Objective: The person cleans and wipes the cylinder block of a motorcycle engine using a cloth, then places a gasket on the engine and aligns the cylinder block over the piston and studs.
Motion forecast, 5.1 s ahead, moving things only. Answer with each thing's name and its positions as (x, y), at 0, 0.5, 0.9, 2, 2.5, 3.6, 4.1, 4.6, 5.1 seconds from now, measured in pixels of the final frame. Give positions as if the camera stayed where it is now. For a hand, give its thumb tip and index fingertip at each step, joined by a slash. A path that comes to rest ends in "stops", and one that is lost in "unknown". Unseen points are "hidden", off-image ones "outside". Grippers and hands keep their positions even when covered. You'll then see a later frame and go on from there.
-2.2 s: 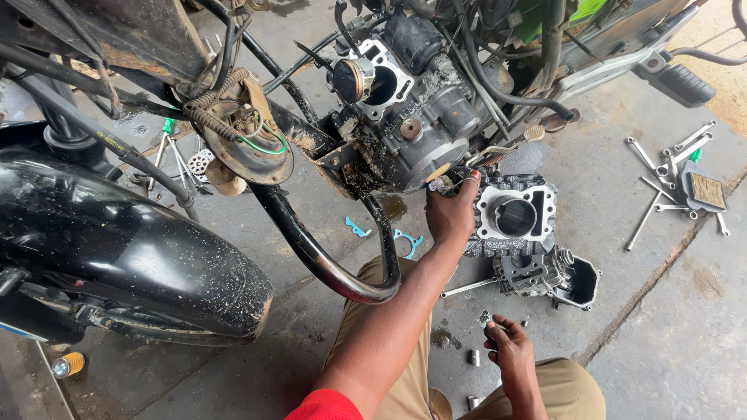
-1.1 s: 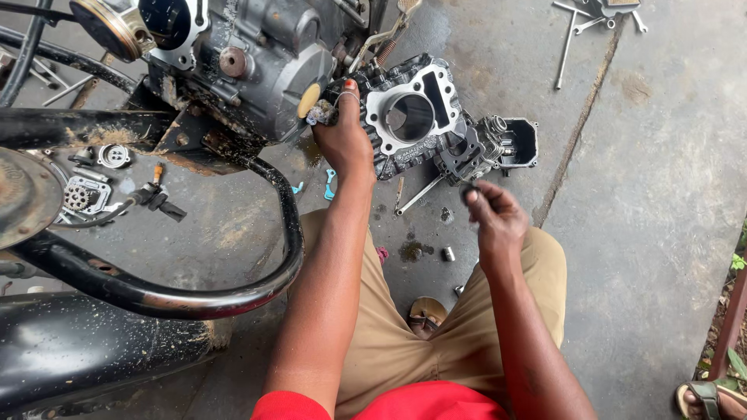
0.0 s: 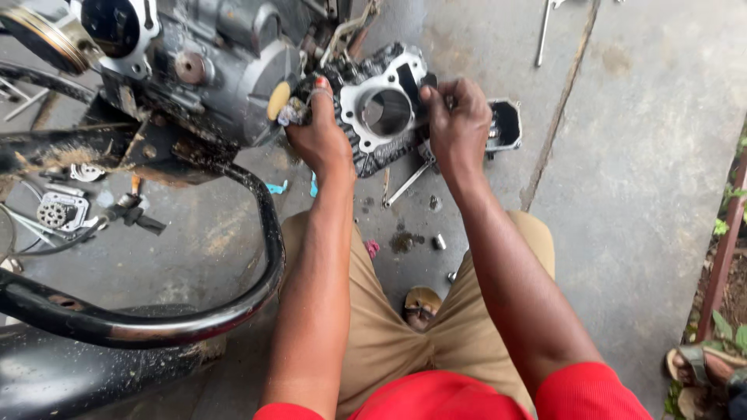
finned engine cylinder block: (381, 111) (376, 113) (381, 112) (384, 117) (389, 114) (395, 112) (394, 114) (393, 120) (389, 106)
small dark abrasive cloth piece: (427, 83) (413, 56) (433, 98) (387, 73) (357, 80) (380, 155) (371, 162) (387, 160) (365, 155)
left hand: (319, 84)/(313, 77) (316, 92)/(319, 91) (320, 86)/(315, 78) (320, 91)/(319, 90) (329, 88)/(335, 98) (332, 87)/(336, 87) stops
right hand: (424, 78)/(440, 89) (420, 78)/(438, 84) (429, 87)/(447, 97) (383, 73)/(385, 65) (369, 84)/(372, 70) (394, 146)/(401, 152) (382, 158)/(386, 153) (386, 150)/(393, 153) (374, 159)/(374, 156)

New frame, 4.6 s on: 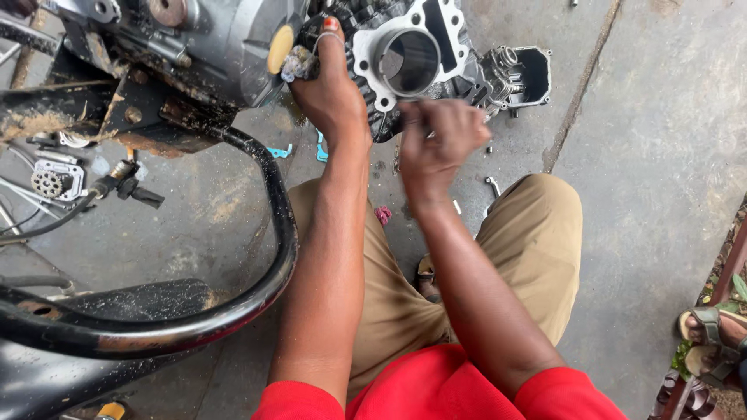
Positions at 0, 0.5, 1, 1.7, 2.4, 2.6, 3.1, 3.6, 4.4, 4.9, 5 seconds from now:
finned engine cylinder block: (404, 64) (399, 47) (395, 47) (402, 43) (410, 83) (412, 64) (412, 72) (408, 76) stops
small dark abrasive cloth piece: (397, 114) (372, 107) (390, 107) (423, 77) (436, 86) (441, 79) (452, 62) (474, 59) (442, 6) (466, 51) (458, 45)
small crumpled grey-white rag: (299, 64) (289, 47) (287, 49) (303, 40) (316, 86) (319, 75) (315, 77) (311, 81) (312, 80) (310, 80) (315, 77)
left hand: (323, 31)/(326, 23) (322, 21)/(331, 19) (323, 28)/(329, 21) (344, 21)/(305, 1) (371, 72)/(337, 39) (365, 56)/(328, 40) (364, 55)/(323, 40) (357, 69)/(331, 50) (349, 64)/(320, 51) (354, 60)/(328, 43) (359, 62)/(324, 42)
right hand: (396, 101)/(404, 105) (381, 112)/(383, 109) (401, 103)/(407, 105) (425, 79)/(429, 81) (440, 84)/(451, 83) (417, 98)/(429, 97) (462, 65)/(456, 64) (485, 59)/(490, 56) (451, 1)/outside (469, 45)/(473, 40) (462, 36)/(474, 38)

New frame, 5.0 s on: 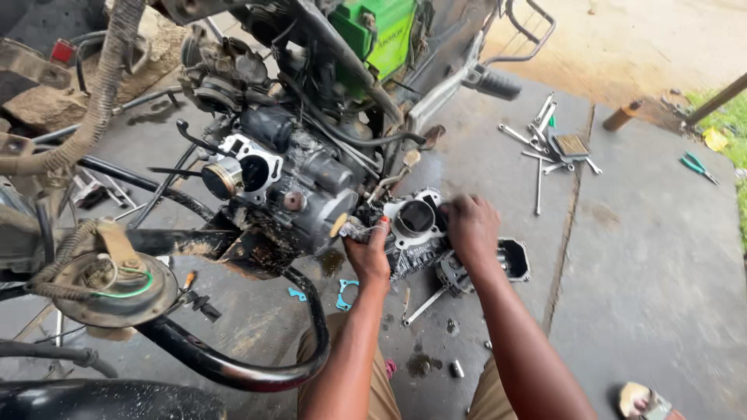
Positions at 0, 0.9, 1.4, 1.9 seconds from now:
finned engine cylinder block: (413, 230) (415, 234) (409, 226) (400, 221)
small dark abrasive cloth piece: (442, 210) (459, 326) (444, 315) (468, 311)
small crumpled grey-white rag: (355, 230) (354, 233) (349, 226) (339, 225)
left hand: (382, 221)/(361, 211) (380, 221)/(358, 212) (374, 215)/(361, 207) (365, 211)/(353, 206)
right hand: (444, 205)/(452, 206) (458, 324)/(460, 316) (451, 307)/(443, 308) (478, 301)/(456, 295)

